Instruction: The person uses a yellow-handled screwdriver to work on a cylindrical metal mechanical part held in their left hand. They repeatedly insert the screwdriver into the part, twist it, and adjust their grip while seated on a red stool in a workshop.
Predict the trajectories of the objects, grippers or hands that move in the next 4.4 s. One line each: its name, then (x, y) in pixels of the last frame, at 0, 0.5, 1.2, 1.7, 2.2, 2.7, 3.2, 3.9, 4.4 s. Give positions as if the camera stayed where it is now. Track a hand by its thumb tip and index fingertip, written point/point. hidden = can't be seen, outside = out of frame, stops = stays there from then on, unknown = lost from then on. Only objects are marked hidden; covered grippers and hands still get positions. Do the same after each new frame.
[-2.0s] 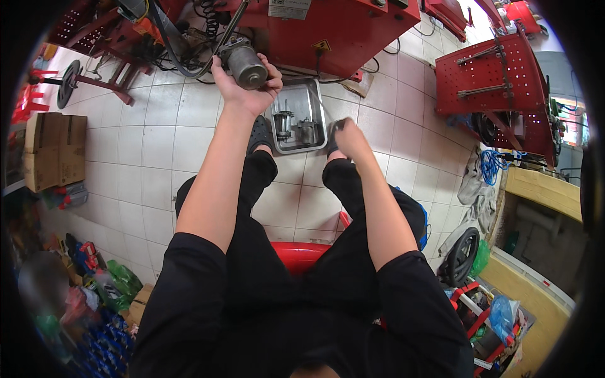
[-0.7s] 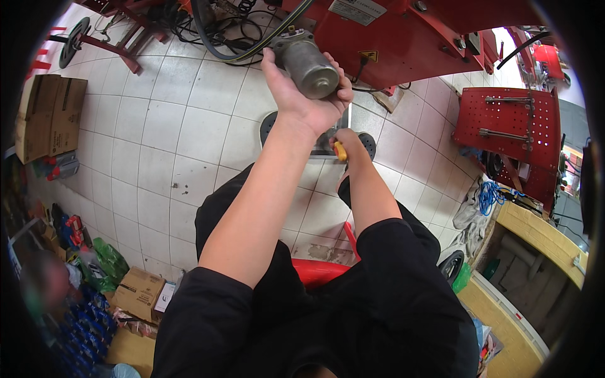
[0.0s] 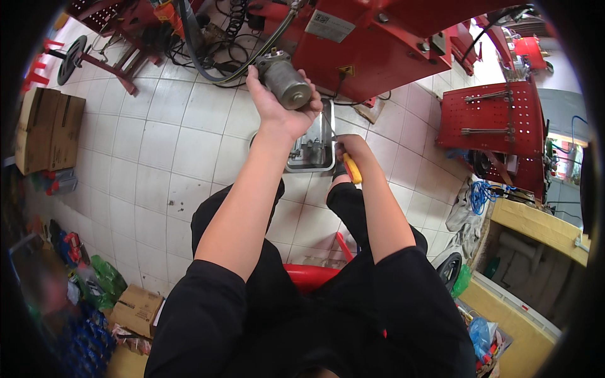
cylindrical metal starter motor: (285, 81) (306, 95) (306, 89) (308, 90) (304, 87) (306, 91) (306, 91) (312, 99) (308, 96)
long yellow-handled screwdriver: (344, 156) (392, 191) (378, 207) (372, 198) (392, 136) (404, 139) (406, 141) (411, 149) (391, 153)
left hand: (250, 71)/(300, 74) (275, 80)/(322, 92) (274, 73)/(319, 85) (278, 66)/(321, 84) (281, 61)/(312, 81) (292, 64)/(313, 83) (293, 65)/(312, 80) (324, 84)/(319, 93) (319, 83)/(313, 92)
right hand: (337, 140)/(335, 146) (394, 177)/(379, 169) (382, 200)/(369, 189) (372, 190)/(361, 194) (384, 129)/(389, 138) (389, 132)/(402, 136) (393, 132)/(406, 139) (387, 140)/(400, 140) (370, 143)/(384, 150)

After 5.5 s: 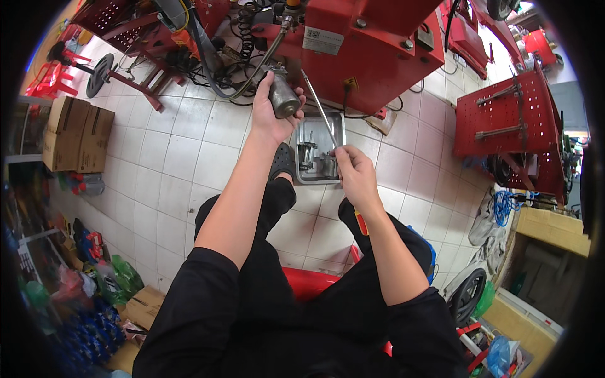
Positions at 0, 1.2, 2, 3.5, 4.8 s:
cylindrical metal starter motor: (282, 94) (296, 101) (298, 100) (303, 98) (308, 100)
long yellow-handled screwdriver: (339, 157) (340, 175) (340, 172) (335, 167) (338, 166)
left hand: (265, 72)/(289, 83) (282, 82)/(306, 98) (286, 82)/(308, 97) (296, 86)/(308, 93) (302, 91)/(311, 93)

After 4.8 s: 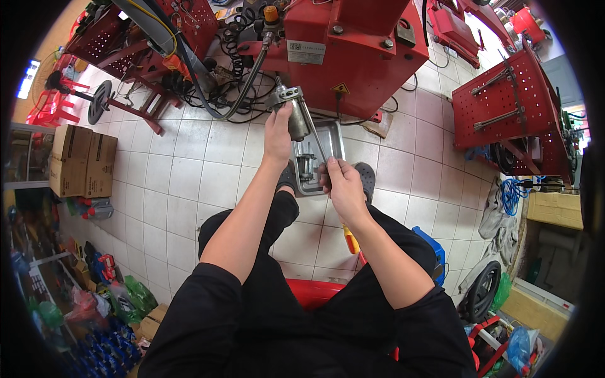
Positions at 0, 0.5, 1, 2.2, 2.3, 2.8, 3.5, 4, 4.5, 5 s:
cylindrical metal starter motor: (294, 113) (297, 115) (299, 116) (302, 118) (301, 118) (303, 120) (301, 116) (279, 116) (262, 107) (258, 105)
long yellow-handled screwdriver: (330, 176) (327, 177) (329, 179) (329, 181) (329, 180) (330, 179) (331, 186) (331, 173) (333, 165) (332, 160)
left hand: (286, 106)/(297, 106) (285, 105)/(298, 108) (287, 106)/(301, 110) (291, 108)/(305, 112) (289, 108)/(304, 112) (293, 109)/(307, 114) (319, 126)/(314, 116) (295, 113)/(293, 109) (270, 98)/(272, 100) (270, 97)/(273, 100)
right hand: (323, 161)/(323, 167) (321, 162)/(320, 170) (325, 159)/(321, 168) (325, 159)/(319, 170) (323, 159)/(319, 170) (328, 157)/(324, 167) (326, 157)/(320, 168) (317, 186)/(325, 177) (335, 172)/(338, 176) (336, 169)/(341, 171)

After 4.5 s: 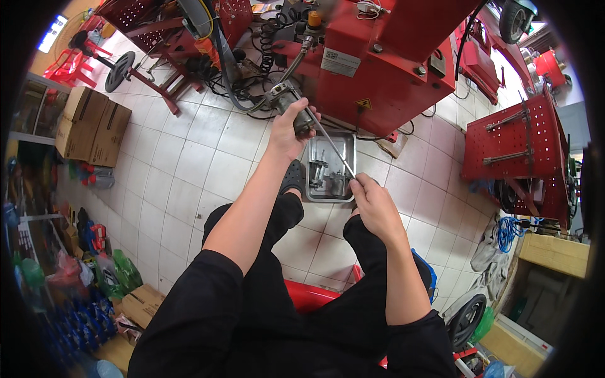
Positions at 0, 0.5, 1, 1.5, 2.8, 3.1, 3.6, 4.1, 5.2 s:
cylindrical metal starter motor: (293, 108) (289, 105) (291, 105) (292, 105) (302, 106) (301, 105) (304, 117) (364, 161) (338, 174)
long yellow-handled screwdriver: (352, 176) (352, 172) (355, 167) (358, 163) (348, 174) (349, 173) (368, 163) (395, 157) (385, 156)
left hand: (304, 100)/(304, 103) (303, 100)/(305, 103) (304, 99)/(305, 105) (312, 102)/(308, 108) (321, 108)/(316, 110) (318, 106)/(316, 109) (302, 107)/(314, 108) (360, 180)/(360, 149) (348, 163)/(344, 174)
right hand: (353, 183)/(354, 187) (355, 180)/(358, 183) (357, 178)/(363, 176) (362, 176)/(370, 168) (350, 183)/(351, 186) (349, 184)/(348, 188) (362, 172)/(357, 177) (377, 159)/(375, 157) (376, 158)/(375, 160)

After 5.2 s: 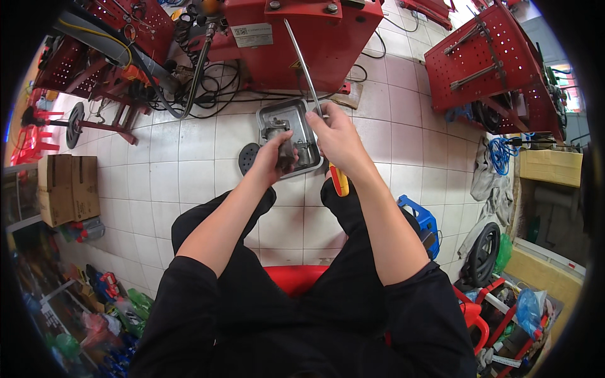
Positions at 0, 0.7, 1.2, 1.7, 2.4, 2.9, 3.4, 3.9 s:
cylindrical metal starter motor: (281, 145) (272, 148) (285, 114) stops
long yellow-handled screwdriver: (320, 110) (295, 150) (298, 140) (295, 134) (294, 124) (293, 114) (292, 108) (292, 120)
left hand: (290, 130)/(292, 142) (280, 151)/(271, 148) (282, 124)/(281, 110) (278, 124)/(279, 112) (302, 169)/(306, 142) (300, 156)/(300, 129) (304, 146)/(304, 139) (305, 145)/(303, 143)
right hand: (307, 115)/(312, 117) (284, 147)/(295, 150) (293, 144)/(305, 145) (292, 139)/(303, 139) (292, 131)/(303, 131) (291, 118)/(299, 117) (292, 114)/(300, 113) (292, 128)/(306, 128)

